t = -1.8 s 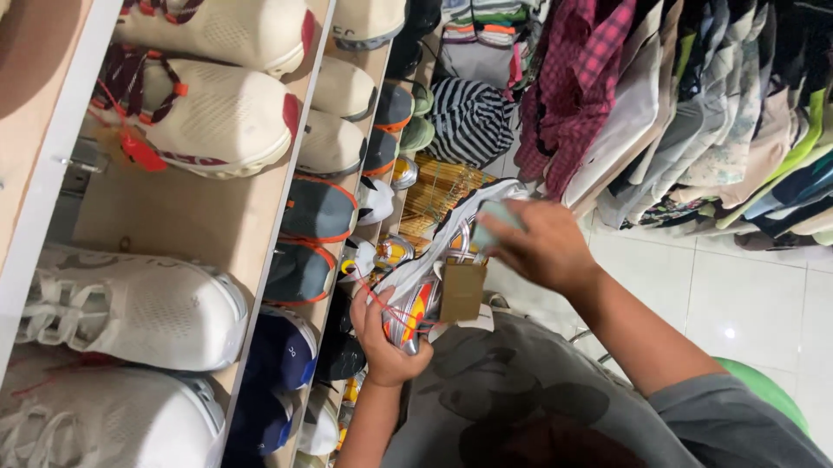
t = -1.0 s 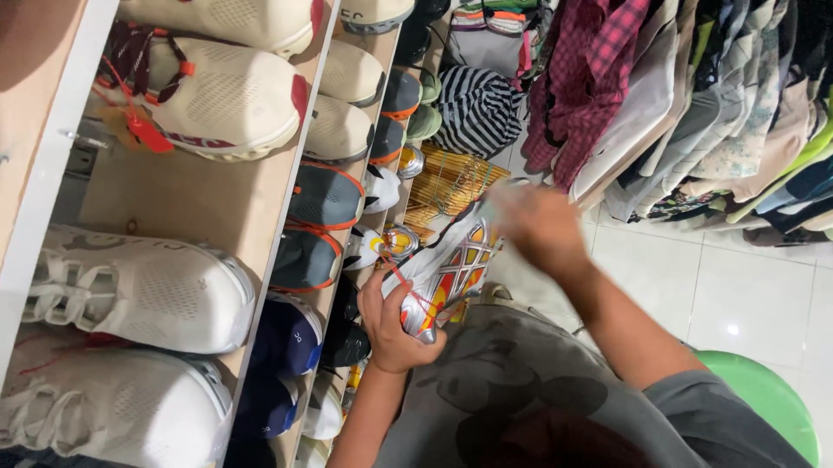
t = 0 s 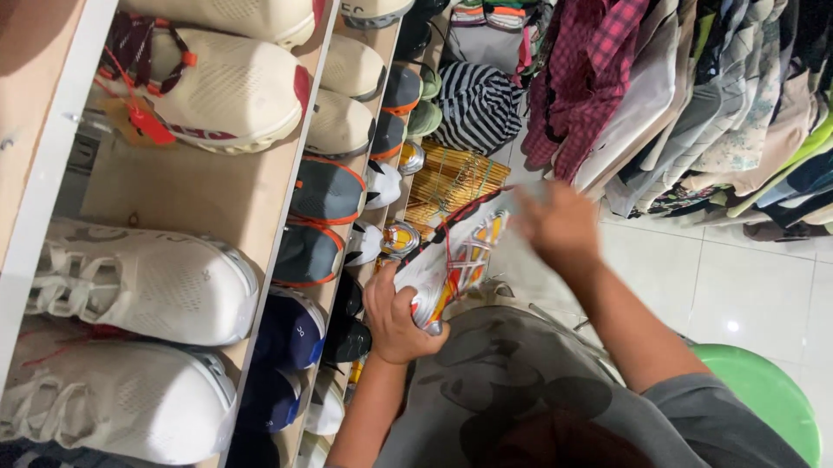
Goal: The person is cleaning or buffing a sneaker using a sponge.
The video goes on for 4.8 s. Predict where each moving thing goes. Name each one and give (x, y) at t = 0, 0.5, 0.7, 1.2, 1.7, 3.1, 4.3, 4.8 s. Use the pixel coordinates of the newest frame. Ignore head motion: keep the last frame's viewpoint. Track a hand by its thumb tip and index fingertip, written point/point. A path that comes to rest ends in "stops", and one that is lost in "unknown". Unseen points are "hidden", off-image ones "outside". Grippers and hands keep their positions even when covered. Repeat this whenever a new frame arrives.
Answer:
green and black sponge: (526, 200) (513, 219) (535, 219) (492, 206) (508, 199) (547, 197) (524, 218) (567, 183)
silver and orange sneaker with red insole: (453, 257) (455, 246) (447, 245) (450, 259) (438, 258) (453, 240) stops
left hand: (444, 314)/(411, 289) (446, 302)/(413, 280) (438, 297)/(405, 276) (441, 305)/(409, 290) (434, 305)/(400, 293) (412, 313)/(387, 294) (407, 313)/(402, 297) (403, 319)/(397, 301)
right hand: (506, 236)/(494, 203) (496, 252)/(490, 224) (529, 237)/(540, 208) (501, 223)/(507, 190) (506, 213)/(516, 180) (535, 210)/(551, 180) (535, 224)/(542, 191) (548, 204)/(556, 176)

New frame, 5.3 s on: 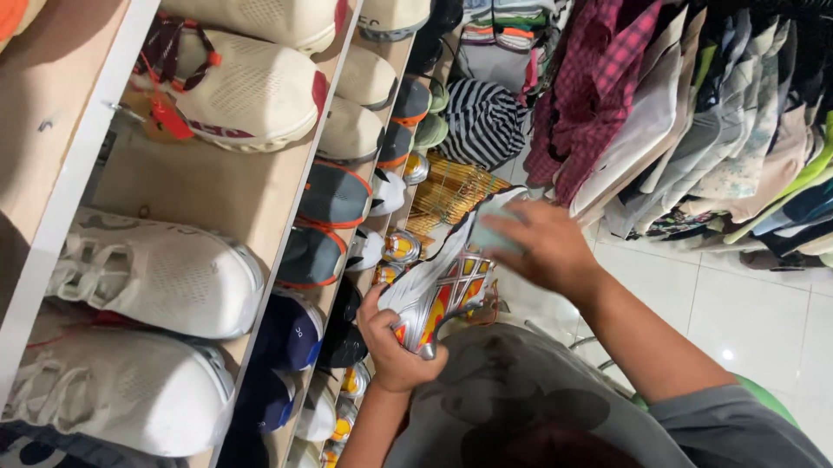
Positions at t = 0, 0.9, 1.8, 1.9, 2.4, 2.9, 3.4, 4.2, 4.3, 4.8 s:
green and black sponge: (495, 229) (503, 204) (549, 200) (525, 195) (573, 227) (588, 273) (572, 273) (532, 272) (519, 287) (493, 321)
silver and orange sneaker with red insole: (445, 276) (454, 265) (449, 252) (449, 254) (478, 264) (510, 271) (503, 275) (480, 301) (472, 320) (446, 361)
left hand: (430, 333)/(393, 312) (455, 306)/(418, 290) (429, 316)/(384, 294) (425, 317)/(382, 298) (422, 322)/(381, 292) (481, 318)/(407, 229) (467, 305)/(478, 231) (492, 323)/(447, 274) (484, 335)/(441, 287) (462, 383)/(422, 336)
right hand: (498, 253)/(491, 219) (486, 235)/(490, 199) (548, 205)/(565, 175) (532, 215)/(541, 183) (565, 192)/(548, 194) (608, 240)/(562, 224) (556, 251)/(521, 260) (520, 310)/(507, 252) (517, 308)/(507, 250) (482, 362)/(471, 310)

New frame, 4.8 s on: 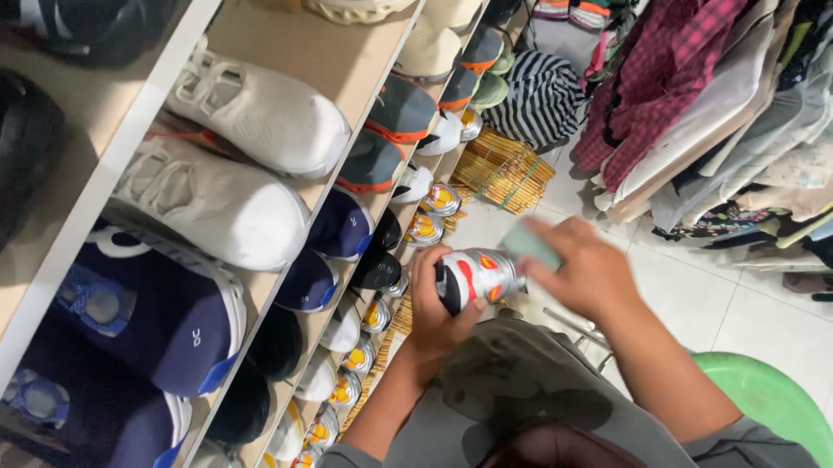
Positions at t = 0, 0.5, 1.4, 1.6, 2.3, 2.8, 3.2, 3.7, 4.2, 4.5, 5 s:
green and black sponge: (530, 246) (471, 304) (471, 337) (544, 289) (468, 291) (466, 305) (545, 334) (474, 283) (542, 325) (531, 284) (479, 314)
silver and orange sneaker with red insole: (479, 278) (459, 264) (453, 275) (451, 287) (452, 287) (447, 279) (446, 279) (452, 284) (445, 284) (451, 287) (456, 286)
left hand: (491, 302)/(459, 252) (428, 267)/(423, 244) (409, 236)/(420, 229) (399, 235)/(415, 230) (414, 240)/(428, 231) (401, 238)/(419, 233) (385, 230)/(410, 220) (399, 235)/(417, 224) (386, 236)/(410, 224) (397, 238)/(424, 225) (416, 239)/(441, 231)
right hand: (513, 285)/(508, 235) (481, 314)/(488, 268) (483, 338)/(483, 296) (522, 313)/(541, 270) (461, 313)/(475, 265) (459, 328)/(464, 285) (535, 356)/(540, 316) (467, 304)/(481, 254) (535, 345)/(538, 304) (521, 297)/(536, 253) (469, 344)/(478, 281)

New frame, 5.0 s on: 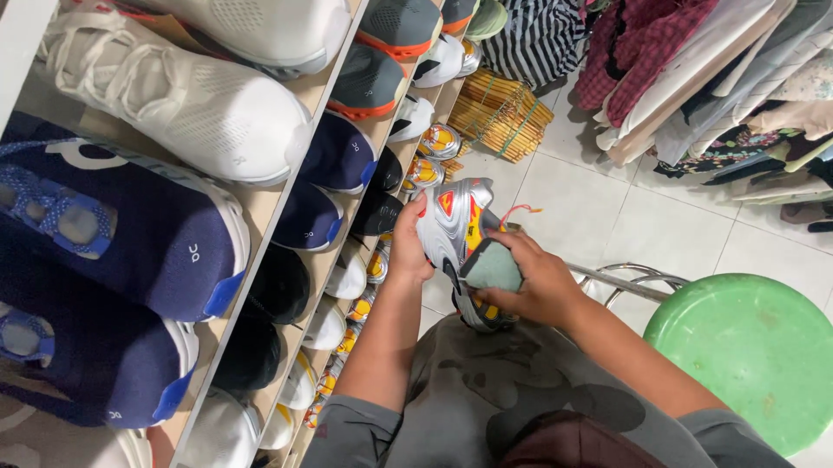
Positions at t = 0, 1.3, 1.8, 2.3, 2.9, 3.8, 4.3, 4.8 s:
green and black sponge: (492, 268) (541, 236) (514, 232) (558, 220) (565, 236) (547, 237) (547, 240) (560, 219)
silver and orange sneaker with red insole: (463, 244) (477, 245) (483, 259) (470, 251) (450, 242) (447, 259) (440, 260) (445, 252)
left hand: (418, 198)/(444, 189) (499, 283)/(445, 208) (494, 279)/(447, 206) (479, 279)/(424, 207) (446, 262)/(384, 209) (447, 283)/(391, 225) (442, 281)/(376, 238) (415, 275)/(348, 250)
right hand: (484, 299)/(489, 234) (532, 246)/(534, 212) (522, 226)/(520, 197) (549, 226)/(573, 213) (552, 238)/(576, 234) (523, 231)/(540, 219) (533, 238)/(561, 237) (561, 210)/(579, 217)

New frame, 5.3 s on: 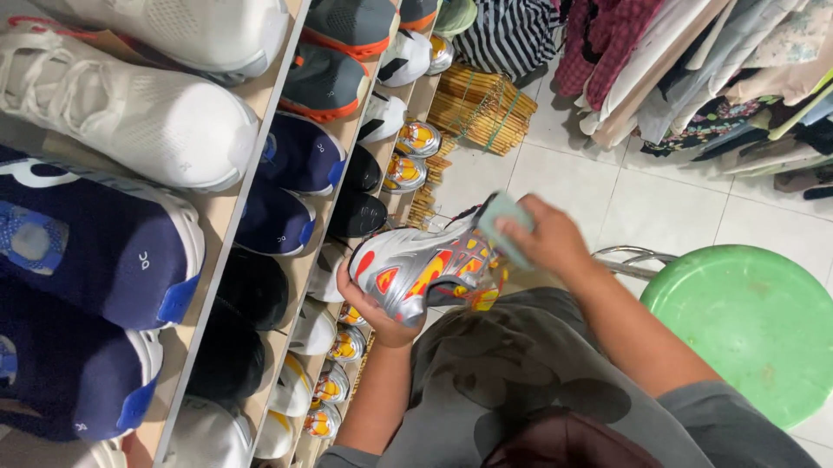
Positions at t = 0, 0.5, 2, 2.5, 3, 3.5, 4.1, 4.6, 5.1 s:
green and black sponge: (505, 227) (537, 204) (578, 214) (540, 234) (559, 200) (579, 240) (603, 245) (572, 186) (492, 175)
silver and orange sneaker with red insole: (429, 269) (416, 272) (450, 249) (447, 253) (457, 265) (465, 253) (530, 170) (537, 98) (483, 82)
left hand: (421, 280)/(345, 257) (424, 297)/(350, 261) (394, 276)/(403, 266) (396, 278)/(418, 269) (400, 280)/(420, 266) (408, 272)/(426, 256) (459, 205)/(438, 201) (457, 244)/(442, 240) (470, 289)/(461, 283)
right hand: (500, 226)/(516, 215) (525, 201)/(554, 196) (554, 223)/(577, 219) (542, 233)/(562, 215) (554, 182)/(564, 182) (590, 222)/(579, 227) (595, 213)/(594, 220) (560, 164)/(583, 174) (485, 153)/(491, 168)

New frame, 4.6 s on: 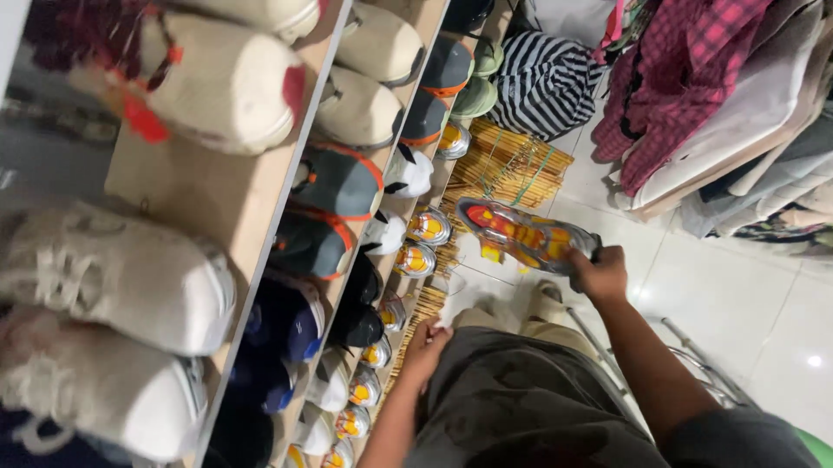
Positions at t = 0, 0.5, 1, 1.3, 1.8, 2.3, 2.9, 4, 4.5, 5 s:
green and black sponge: (582, 276) (498, 247) (472, 224) (486, 229) (511, 238) (540, 249) (667, 314) (527, 401) (718, 344) (618, 364)
silver and orange sneaker with red insole: (527, 238) (474, 194) (455, 191) (450, 192) (436, 203) stops
silver and orange sneaker with paper stuffing: (452, 139) (452, 139) (452, 139) (452, 139) (456, 162) (494, 183) (569, 318) outside outside outside
left hand: (451, 335)/(439, 320) (465, 375)/(458, 361) (454, 406)/(439, 388) (462, 401)/(447, 385) (461, 400)/(450, 383) (482, 388)/(467, 366) (486, 361)/(435, 277) (435, 380)/(433, 361) (443, 424)/(415, 390) (446, 434)/(421, 409)
right hand: (570, 251)/(596, 261) (490, 223)/(498, 236) (446, 216)/(470, 219) (447, 218)/(463, 221) (452, 184)/(466, 195) (539, 224)/(544, 234) (662, 269)/(637, 274) (536, 423)/(561, 380) (719, 347)/(753, 324) (596, 363)/(638, 335)

